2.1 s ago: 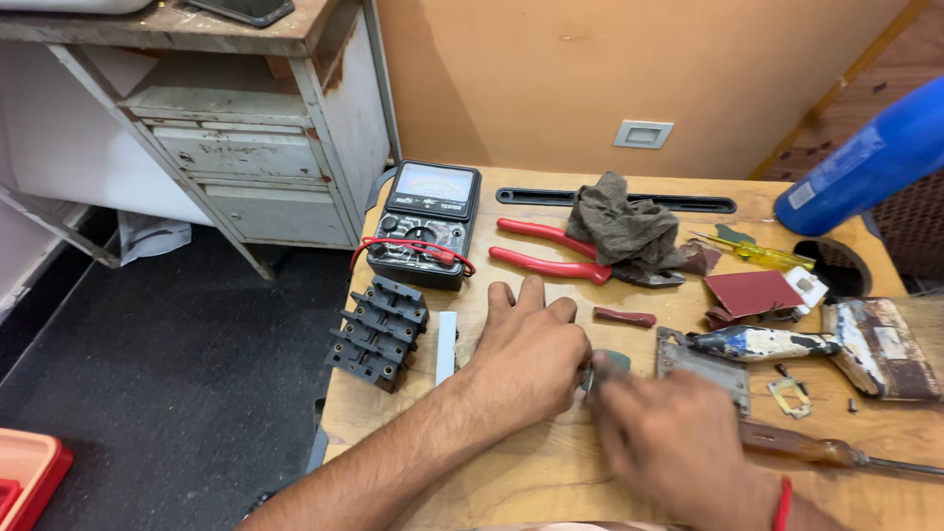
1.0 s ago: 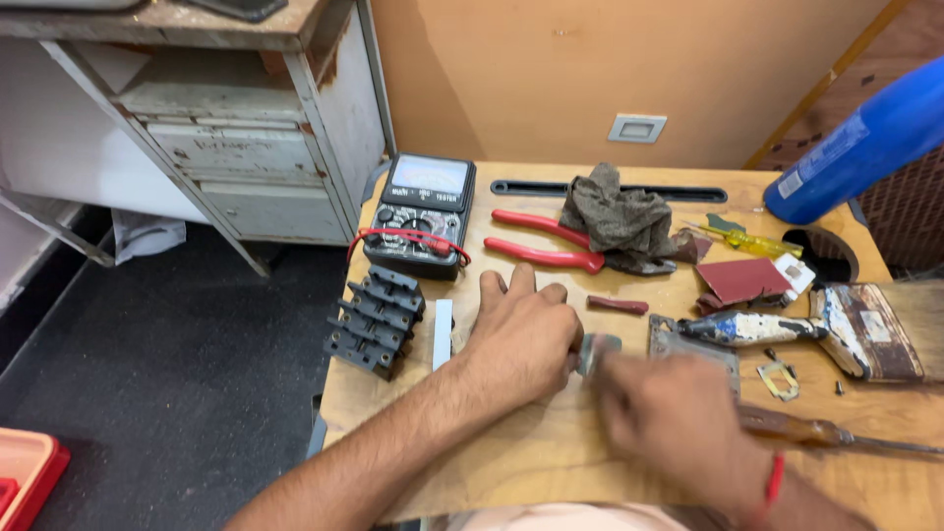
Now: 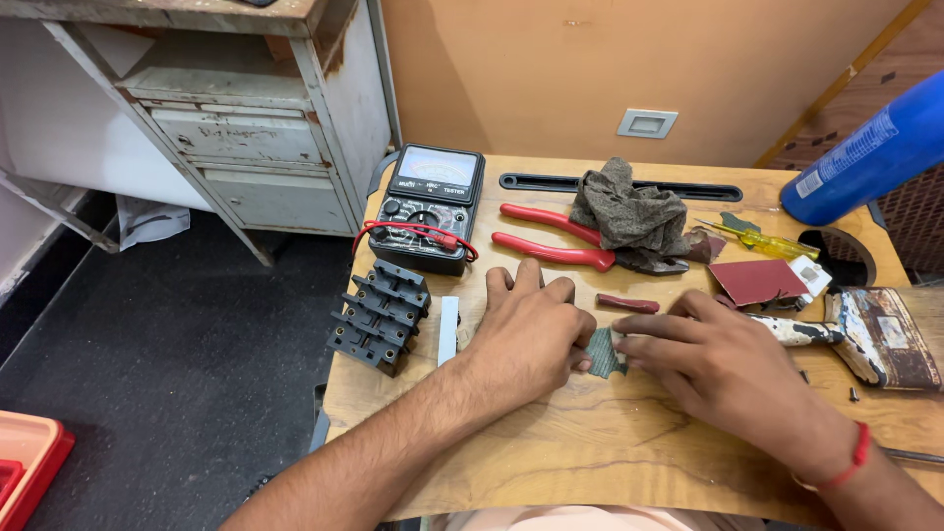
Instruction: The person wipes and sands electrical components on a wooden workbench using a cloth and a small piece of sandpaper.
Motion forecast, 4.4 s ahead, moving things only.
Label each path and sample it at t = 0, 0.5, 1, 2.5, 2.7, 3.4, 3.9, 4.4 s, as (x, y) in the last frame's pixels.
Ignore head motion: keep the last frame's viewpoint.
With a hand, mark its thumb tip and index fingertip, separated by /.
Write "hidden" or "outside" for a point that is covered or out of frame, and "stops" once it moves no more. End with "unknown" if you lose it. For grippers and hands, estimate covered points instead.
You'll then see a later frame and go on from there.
left hand: (584, 365)/(576, 354) (556, 355)/(572, 352) (554, 358)/(571, 355) (560, 366)/(570, 358) (554, 358)/(570, 350) (558, 367)/(568, 364) (556, 369)/(565, 361) (559, 361)/(566, 358)
right hand: (647, 368)/(622, 345) (606, 369)/(612, 366) (598, 383)/(595, 371) (599, 385)/(607, 383) (606, 380)/(603, 373) (612, 365)/(605, 356) (613, 358)/(619, 355) (608, 366)/(613, 360)

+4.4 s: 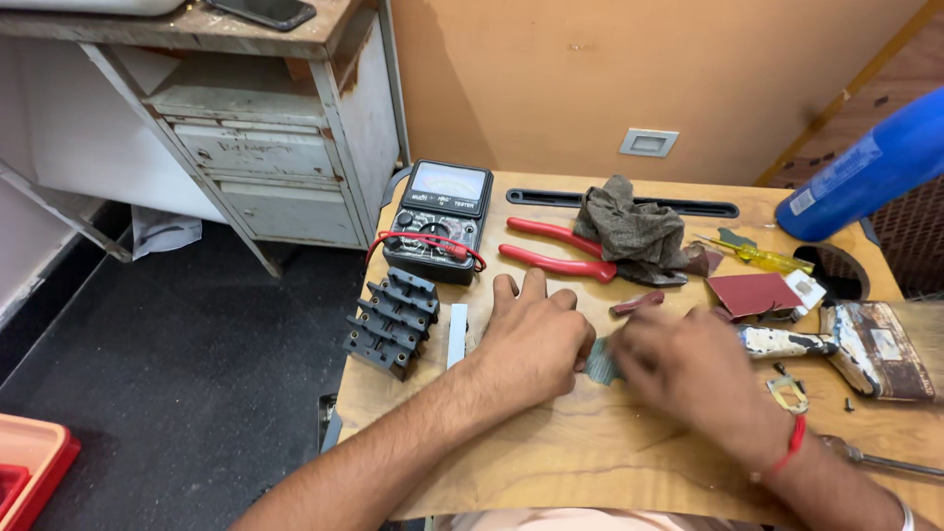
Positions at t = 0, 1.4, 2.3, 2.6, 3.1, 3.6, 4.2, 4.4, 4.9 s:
small slotted metal contact plate: hidden hidden (634, 367) (618, 352) (604, 343) (598, 353) (610, 334) (612, 319) (600, 345)
right hand: (611, 374)/(616, 369) (622, 359)/(615, 347) (616, 373)/(622, 351) (644, 336)/(657, 336) (647, 325)/(654, 311) (635, 402)/(601, 348) (630, 390)/(609, 344) (628, 380)/(613, 332) (622, 393)/(602, 354)

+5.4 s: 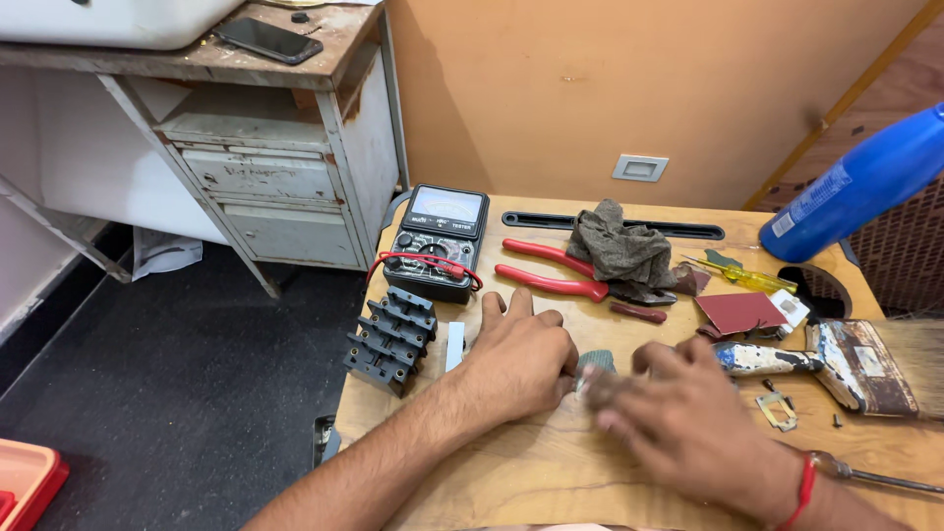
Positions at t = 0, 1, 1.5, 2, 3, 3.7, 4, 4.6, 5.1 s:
small slotted metal contact plate: (584, 379) (603, 370) (605, 373) (607, 376) (610, 371) (609, 370) (606, 370) (601, 367) (591, 367)
right hand: (606, 416)/(594, 379) (612, 421)/(606, 385) (604, 406)/(603, 366) (620, 421)/(604, 380) (624, 421)/(612, 371) (625, 414)/(604, 375) (624, 410)/(604, 374) (617, 405)/(596, 362) (634, 377)/(625, 326)

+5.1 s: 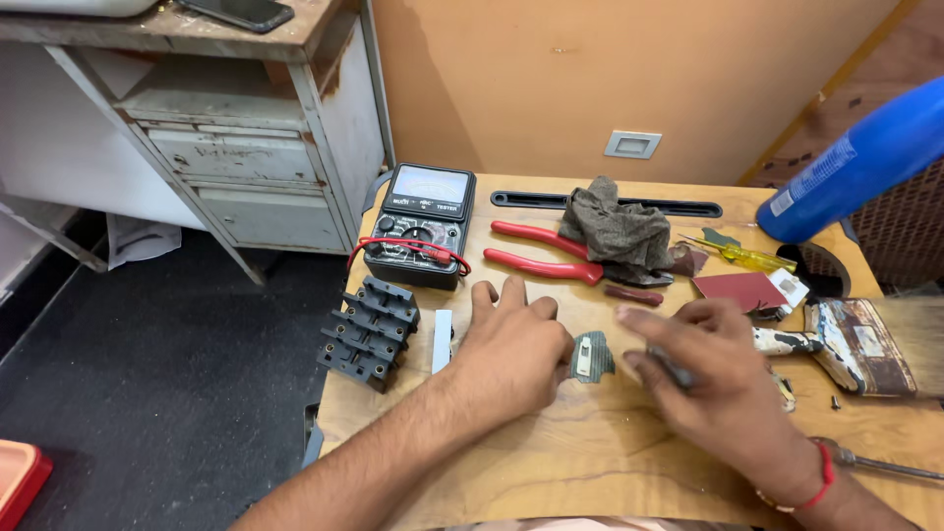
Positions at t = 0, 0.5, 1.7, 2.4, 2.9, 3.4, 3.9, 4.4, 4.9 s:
small slotted metal contact plate: (584, 357) (587, 360) (591, 286) (588, 285) hidden hidden hidden hidden hidden
grey cloth rag: (618, 230) (618, 230) (630, 259) (684, 242) (598, 315) (640, 325) (630, 303) (602, 324) (596, 312)
left hand: (555, 374)/(555, 366) (556, 366)/(561, 358) (566, 301)/(560, 303) (563, 312)/(561, 311) (573, 305)/(565, 301) (631, 373)/(599, 315) (536, 304)/(568, 253) (575, 295)/(566, 280) (566, 286)/(562, 277)
right hand: (628, 366)/(619, 314) (599, 390)/(600, 358) (676, 253)/(666, 229) (725, 200)/(729, 229) (591, 300)/(576, 273) (639, 252)/(639, 254) (625, 275)/(629, 269) (608, 311)/(587, 224) (607, 290)/(593, 222)

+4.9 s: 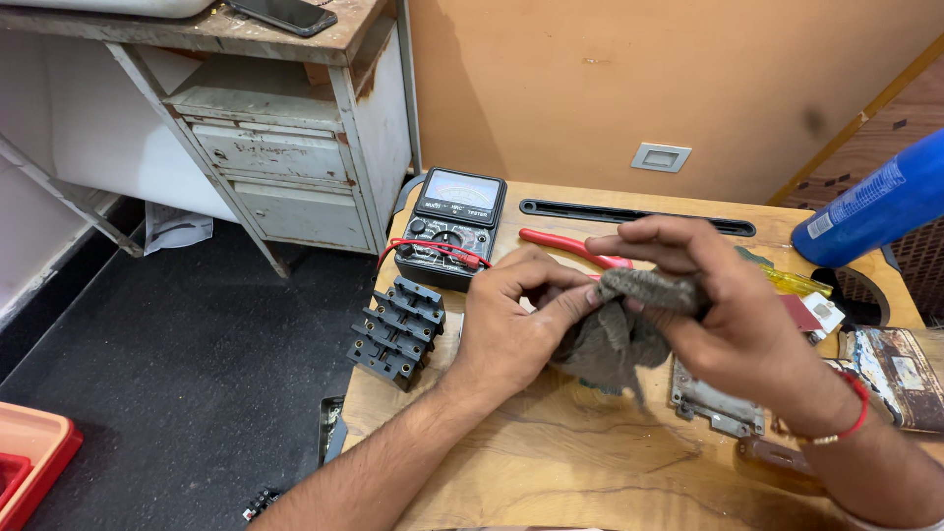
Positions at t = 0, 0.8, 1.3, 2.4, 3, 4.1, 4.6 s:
grey cloth rag: (622, 324) (631, 284) (648, 293) stops
left hand: (594, 297)/(590, 287) (490, 360)/(494, 348) (494, 360)/(491, 341) (500, 363)/(498, 350) (503, 355)/(492, 341) (490, 300)/(483, 277) (478, 405)/(438, 297)
right hand: (635, 303)/(626, 234) (643, 282)/(642, 224) (556, 403)/(541, 383) (561, 398)/(542, 380) (559, 397)/(541, 379) (555, 381)/(555, 361) (545, 375)/(544, 320)

